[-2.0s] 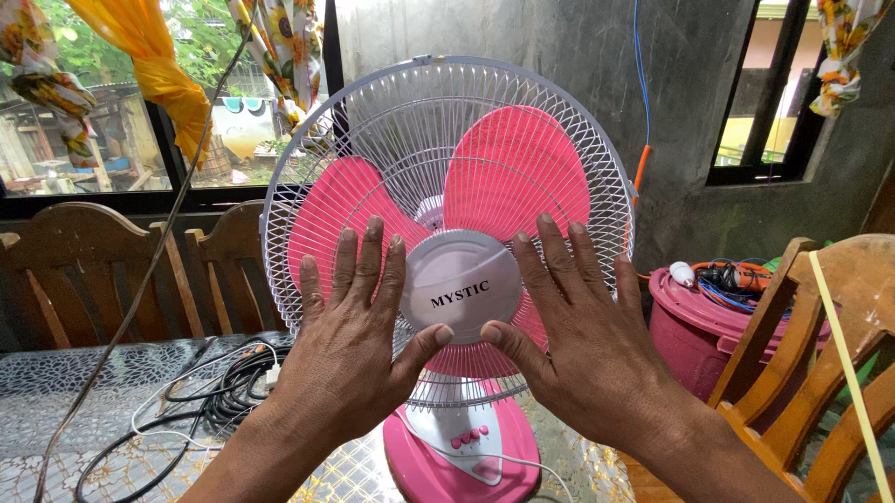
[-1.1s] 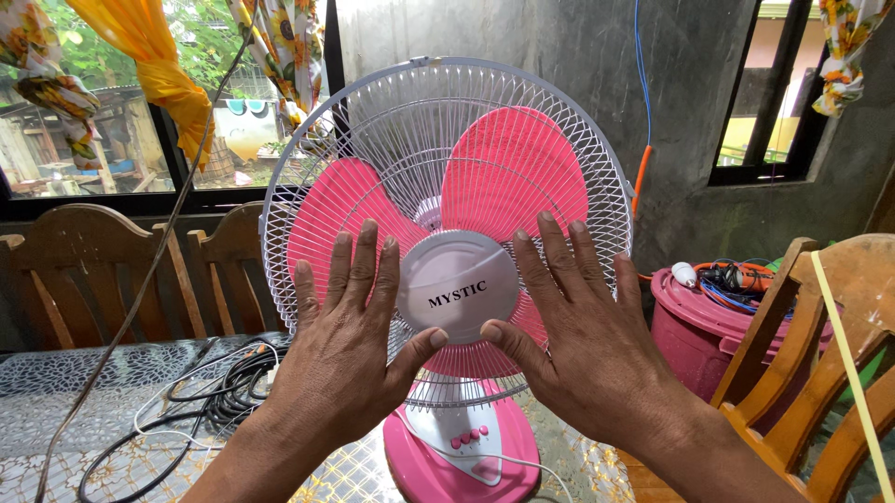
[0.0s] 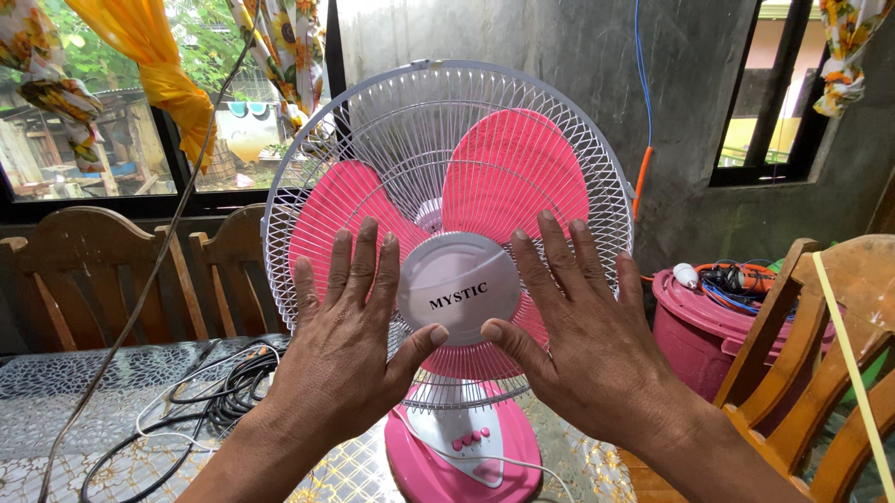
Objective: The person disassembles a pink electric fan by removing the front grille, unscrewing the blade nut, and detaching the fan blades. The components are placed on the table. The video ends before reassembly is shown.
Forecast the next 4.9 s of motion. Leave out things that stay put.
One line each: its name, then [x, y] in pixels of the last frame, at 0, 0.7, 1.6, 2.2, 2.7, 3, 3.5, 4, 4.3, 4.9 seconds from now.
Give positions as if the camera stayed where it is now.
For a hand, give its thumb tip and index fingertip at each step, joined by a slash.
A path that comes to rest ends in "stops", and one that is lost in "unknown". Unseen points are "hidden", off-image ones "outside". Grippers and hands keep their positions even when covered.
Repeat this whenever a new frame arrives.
left hand: [436, 338]/[387, 239] [323, 238]/[347, 213] [203, 274]/[335, 242] [242, 233]/[337, 230] [344, 158]/[367, 163] [375, 116]/[363, 97] [382, 80]/[384, 71] [413, 81]/[416, 83] [413, 80]/[408, 89] [421, 72]/[427, 75]
right hand: [493, 331]/[521, 236] [622, 232]/[554, 206] [696, 234]/[570, 216] [686, 210]/[557, 208] [533, 193]/[500, 211] [483, 159]/[482, 167] [452, 80]/[454, 75] [448, 74]/[451, 77] [453, 76]/[455, 79] [563, 109]/[555, 112]

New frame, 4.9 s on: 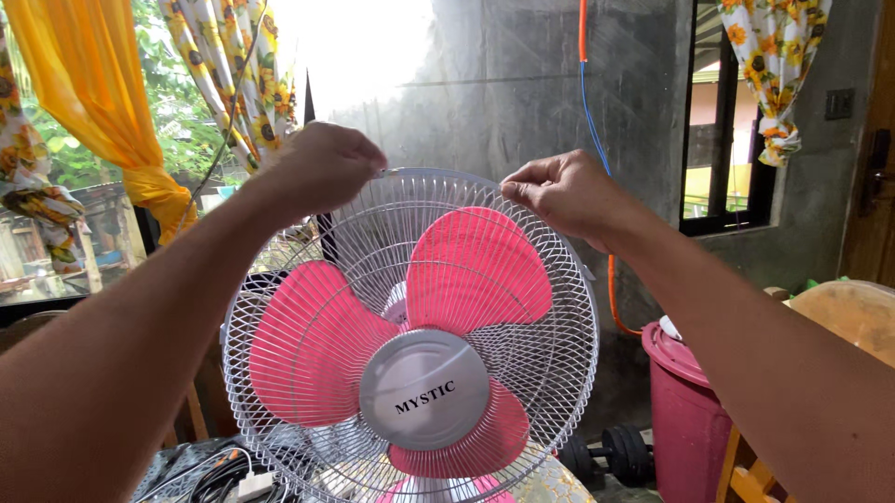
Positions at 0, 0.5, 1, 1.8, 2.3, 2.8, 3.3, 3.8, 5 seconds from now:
left hand: [377, 166]/[384, 166] [514, 204]/[494, 168] [538, 257]/[521, 212] [547, 297]/[532, 208] [551, 299]/[530, 213] [552, 292]/[524, 209] [551, 292]/[523, 215] [548, 292]/[518, 220] [546, 299]/[528, 220]
right hand: [510, 188]/[505, 190] [558, 229]/[543, 235] [578, 257]/[566, 269] [572, 243]/[601, 282] [577, 243]/[605, 290] [576, 235]/[602, 277] [576, 235]/[586, 274] [572, 234]/[592, 268] [575, 248]/[613, 285]

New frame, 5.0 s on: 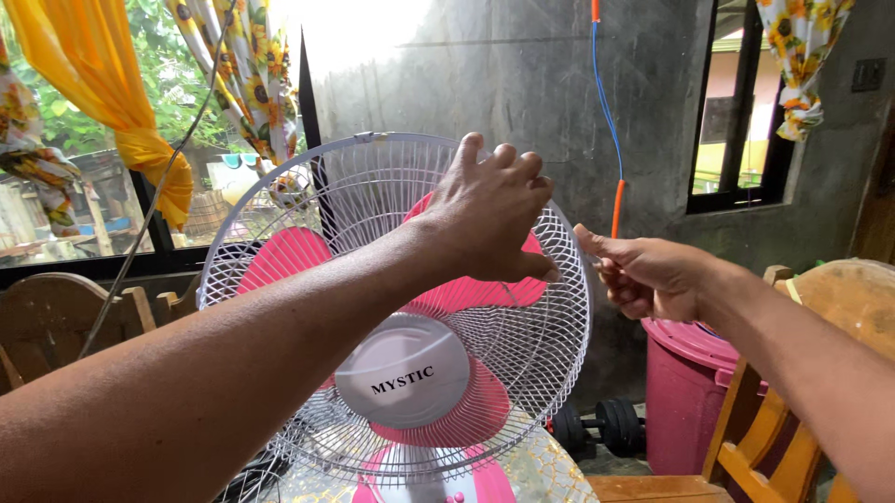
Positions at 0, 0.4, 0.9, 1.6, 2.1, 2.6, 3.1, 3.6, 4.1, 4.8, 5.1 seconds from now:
pink electric desk fan: [400, 347] [411, 340] [416, 332] [430, 324] [437, 309] [441, 316] [447, 318] [452, 315] [452, 312] [450, 322] [447, 325]
left hand: [545, 279]/[532, 195] [559, 274]/[553, 180] [534, 328]/[540, 210] [511, 366]/[522, 240] [522, 369]/[529, 237] [535, 401]/[584, 330] [536, 407]/[589, 337] [522, 404]/[600, 330] [523, 440]/[594, 330] [521, 429]/[589, 350] [556, 475]/[602, 385]
right hand: [581, 226]/[619, 267] [601, 260]/[584, 304] [597, 354]/[541, 392] [543, 416]/[526, 418] [547, 408]/[533, 419] [560, 397]/[549, 415] [561, 380]/[517, 398] [578, 366]/[561, 410] [578, 364]/[564, 406] [568, 417]/[558, 425] [560, 436]/[550, 436]

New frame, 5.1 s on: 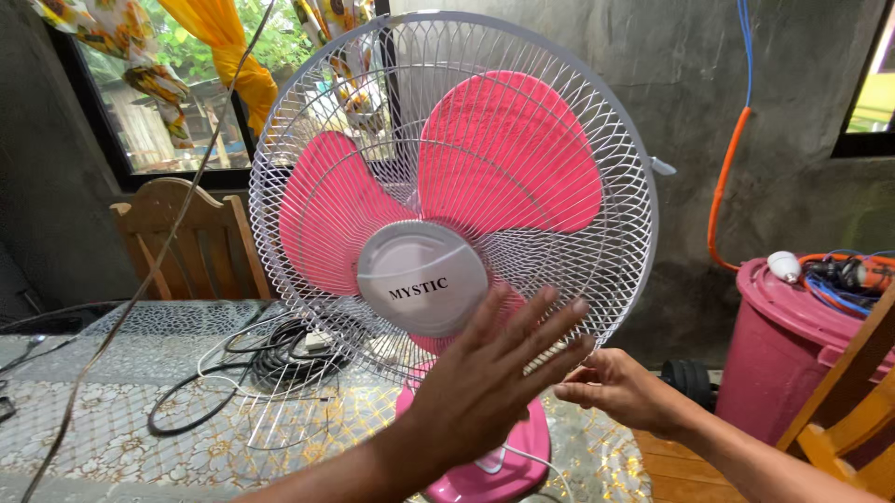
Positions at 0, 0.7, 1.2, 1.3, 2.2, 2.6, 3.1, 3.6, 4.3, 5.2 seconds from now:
pink electric desk fan: [446, 260] [434, 260] [418, 265] [424, 262] [403, 271] [405, 266] [412, 264] stops
left hand: [527, 423]/[587, 338] [548, 384]/[616, 353] [509, 418]/[574, 383] [514, 433]/[568, 393] [358, 394]/[434, 365] [368, 381]/[445, 358] [377, 381]/[441, 367] [378, 382]/[452, 362] [379, 381]/[443, 357] [380, 386]/[455, 359]
right hand: [560, 391]/[552, 389] [545, 401]/[538, 388] [518, 412]/[520, 398] [534, 422]/[529, 393] [482, 428]/[480, 426] [479, 424]/[468, 419] [478, 423]/[472, 429] [486, 420]/[479, 420] [489, 416]/[476, 422] [499, 442]/[500, 419]

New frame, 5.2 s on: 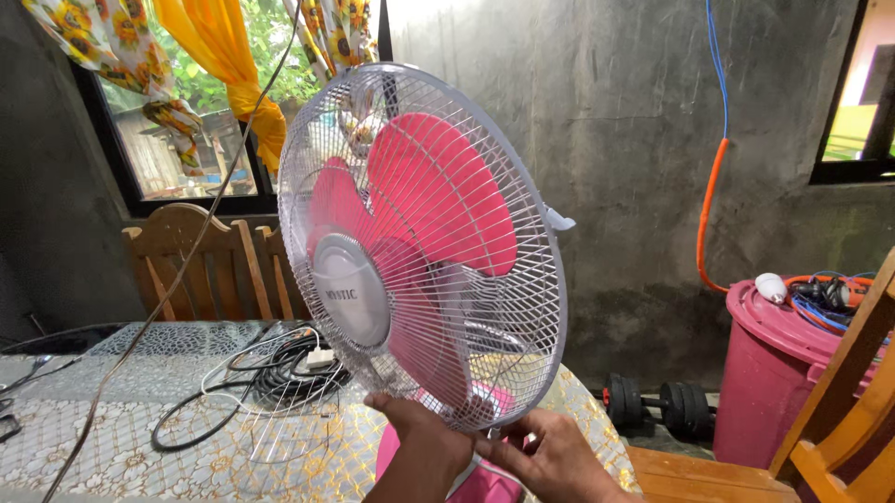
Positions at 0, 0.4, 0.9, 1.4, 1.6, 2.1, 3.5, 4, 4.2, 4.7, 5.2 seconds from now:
pink electric desk fan: [407, 282] [394, 273] [391, 275] [391, 271] [393, 267] [410, 264] [394, 263] [393, 267] [391, 265] [401, 270] [398, 271]
left hand: [370, 394]/[445, 370] [363, 384]/[434, 365] [338, 366]/[407, 374] [277, 356]/[331, 369] [290, 370]/[332, 367] [336, 394]/[358, 386] [357, 392]/[364, 392] [361, 396]/[370, 401] [363, 399]/[371, 402] [334, 386]/[348, 392] [306, 369]/[314, 362]
right hand: [483, 448]/[484, 426] [452, 417]/[491, 348] [453, 391]/[486, 346] [516, 375]/[524, 322] [526, 364]/[534, 308] [550, 333]/[559, 290] [562, 279]/[537, 299] [559, 280]/[537, 296] [558, 278]/[536, 292] [572, 309]/[548, 324] [532, 406]/[486, 407]

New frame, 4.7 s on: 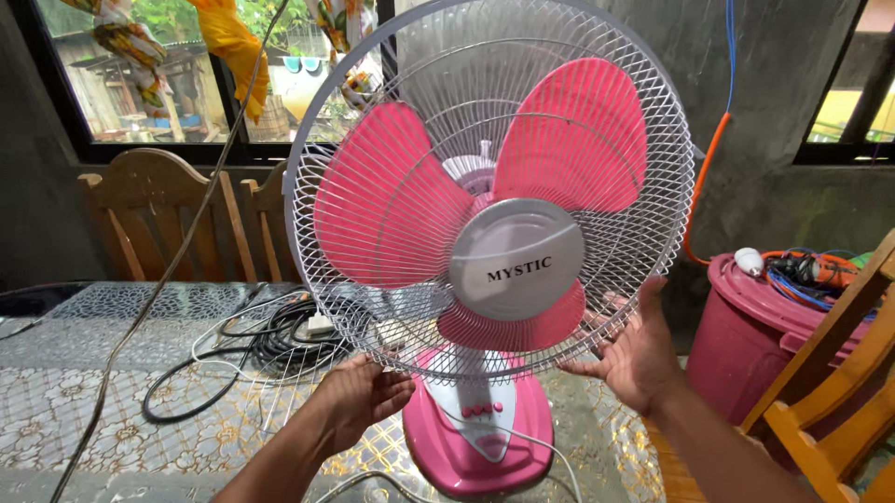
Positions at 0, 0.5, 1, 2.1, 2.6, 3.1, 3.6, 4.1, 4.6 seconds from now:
pink electric desk fan: [499, 240] [495, 241] [495, 241] [495, 243] [488, 247] [485, 239] [480, 232] [471, 232] [466, 231]
left hand: [378, 361]/[391, 367] [355, 344]/[353, 335] [318, 278]/[337, 290] [284, 150]/[299, 174] [266, 122]/[298, 178] [296, 177]/[307, 178] [299, 207]/[290, 188] [302, 213]/[288, 201] [303, 199]/[304, 192]
right hand: [667, 283]/[605, 296] [600, 380]/[537, 379] [462, 373]/[408, 366] [309, 262]/[330, 287] [292, 152]/[318, 147] [288, 202]/[327, 142] [297, 215]/[314, 146] [282, 203]/[312, 145] [278, 192]/[299, 140]

